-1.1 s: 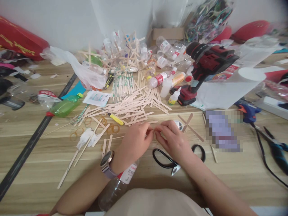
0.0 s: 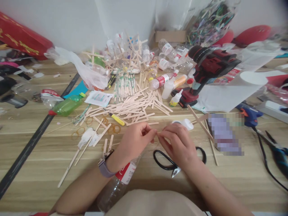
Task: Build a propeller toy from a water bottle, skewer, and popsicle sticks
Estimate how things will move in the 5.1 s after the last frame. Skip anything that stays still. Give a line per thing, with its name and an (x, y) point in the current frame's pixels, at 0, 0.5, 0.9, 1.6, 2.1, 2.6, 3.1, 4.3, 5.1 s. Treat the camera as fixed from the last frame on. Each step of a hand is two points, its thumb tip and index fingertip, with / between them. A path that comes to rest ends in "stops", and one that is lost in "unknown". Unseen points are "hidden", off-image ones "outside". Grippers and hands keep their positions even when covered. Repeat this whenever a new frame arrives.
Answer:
wooden skewer with popsicle-stick propeller and white cap: (158, 132) (162, 128) (161, 126) (162, 129) (149, 123) (150, 119) (154, 121) (158, 130) (160, 132)
glue bottle with yellow-green label: (176, 99) (176, 99) (176, 99) (176, 99) (176, 99) (176, 99) (176, 99) (205, 126) (195, 133)
left hand: (156, 130)/(153, 139) (155, 129)/(151, 137) (152, 129)/(151, 135) (156, 131)/(153, 139) (153, 122)/(149, 128) (153, 121)/(150, 126) (157, 122)/(153, 129) (161, 128)/(158, 135) (160, 133)/(158, 138)
right hand: (160, 134)/(157, 136) (165, 146)/(161, 148) (162, 144)/(160, 135) (172, 119)/(167, 122) (184, 123)/(179, 123) (181, 113)/(183, 109) (172, 103)/(177, 101) (209, 132)/(201, 122) (190, 136)/(193, 130)

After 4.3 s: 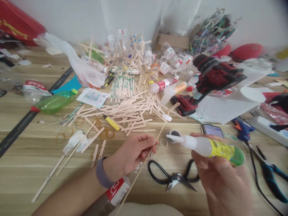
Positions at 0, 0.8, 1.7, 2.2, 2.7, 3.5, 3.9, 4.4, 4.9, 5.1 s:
wooden skewer with popsicle-stick propeller and white cap: (157, 141) (158, 143) (160, 148) (161, 148) (160, 149) stops
glue bottle with yellow-green label: (214, 149) (202, 155) (205, 166) (207, 170) (201, 175) (198, 178) (200, 179) (204, 180) (201, 181) (200, 182)
left hand: (160, 140)/(156, 146) (158, 144)/(156, 151) (161, 152)/(161, 152) (163, 155)/(160, 152) (163, 155)/(160, 152) (163, 156)/(161, 153) stops
right hand: (217, 154)/(205, 139) (194, 156)/(196, 147) (188, 166)/(199, 155) (187, 170)/(198, 157) (184, 174)/(191, 159) (181, 174)/(189, 163) (182, 176)/(190, 163) (184, 178)/(193, 163) (183, 176)/(190, 162) (182, 177)/(190, 163)

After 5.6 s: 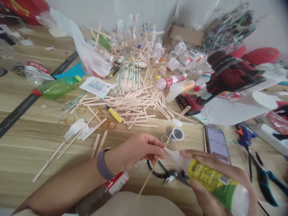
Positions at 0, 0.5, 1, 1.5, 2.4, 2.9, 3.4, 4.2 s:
glue bottle with yellow-green label: (211, 179) (211, 177) (212, 172) (218, 164) (214, 165) (212, 167) (209, 169) (208, 171)
right hand: (186, 176)/(199, 161) (186, 173)/(198, 160) (189, 168)/(199, 159) (204, 159)/(207, 152) (200, 161)/(202, 151) (193, 164)/(200, 153) (188, 164)/(200, 155) (187, 165)/(200, 158)

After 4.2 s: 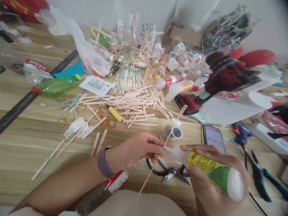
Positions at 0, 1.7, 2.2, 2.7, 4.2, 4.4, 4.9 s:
glue bottle with yellow-green label: (206, 167) hidden (208, 164) (222, 148) (212, 162) (213, 164) (211, 165)
left hand: (167, 152)/(165, 148) (168, 151)/(165, 148) (168, 152)/(164, 148) (171, 151)/(164, 148) (173, 153)/(164, 149) stops

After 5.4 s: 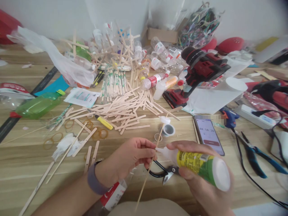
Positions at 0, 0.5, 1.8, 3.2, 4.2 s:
glue bottle with yellow-green label: (194, 162) (206, 158) (196, 166) (194, 162) (198, 158)
right hand: (173, 169)/(176, 149) (204, 163)/(193, 145) (179, 176)/(181, 153) (180, 165)/(181, 150) (191, 160)/(187, 145)

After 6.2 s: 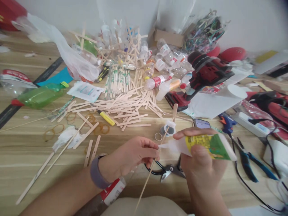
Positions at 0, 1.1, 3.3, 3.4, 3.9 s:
glue bottle with yellow-green label: (200, 146) (198, 154) hidden (196, 152) hidden
right hand: (191, 143)/(188, 135) (184, 150)/(183, 142) unknown

